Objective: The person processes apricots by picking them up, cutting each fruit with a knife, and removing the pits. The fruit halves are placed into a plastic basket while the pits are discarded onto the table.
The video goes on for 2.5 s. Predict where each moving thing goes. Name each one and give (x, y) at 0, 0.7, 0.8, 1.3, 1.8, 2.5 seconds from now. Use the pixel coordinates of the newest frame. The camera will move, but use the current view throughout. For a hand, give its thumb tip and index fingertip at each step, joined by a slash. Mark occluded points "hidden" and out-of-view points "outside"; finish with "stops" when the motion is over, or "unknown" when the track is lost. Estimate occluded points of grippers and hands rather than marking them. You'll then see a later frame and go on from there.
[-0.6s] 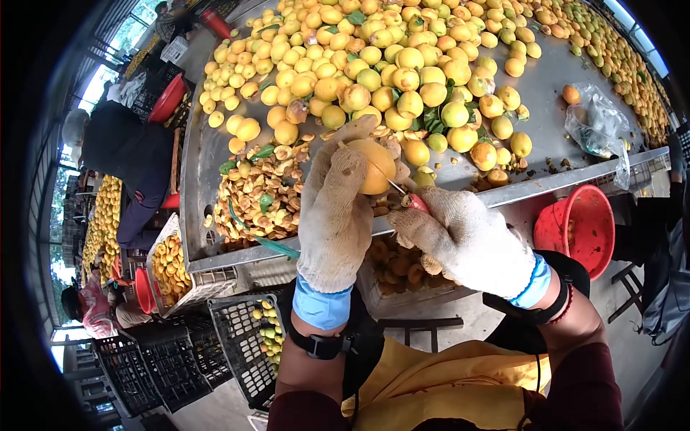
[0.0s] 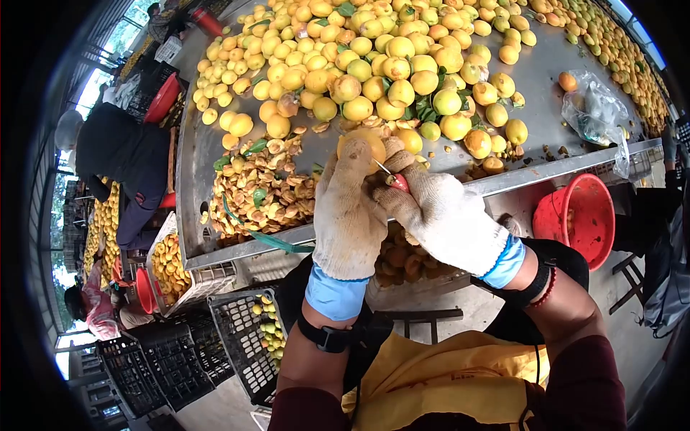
yellow-orange apricot: (362, 150) (370, 149) (360, 144) (367, 155) (368, 153) (382, 166)
small red-handled knife: (391, 178) (395, 172) (396, 173) (391, 182) (390, 176) (418, 121)
left hand: (347, 144)/(374, 130) (358, 146)/(376, 132) (351, 142)/(373, 128) (344, 139)/(374, 133) (358, 149)/(381, 131) (386, 174)/(380, 133)
right hand: (384, 200)/(403, 195) (388, 196)/(401, 187) (389, 199)/(400, 187) (382, 200)/(398, 183) (382, 198)/(384, 210) (406, 146)/(402, 168)

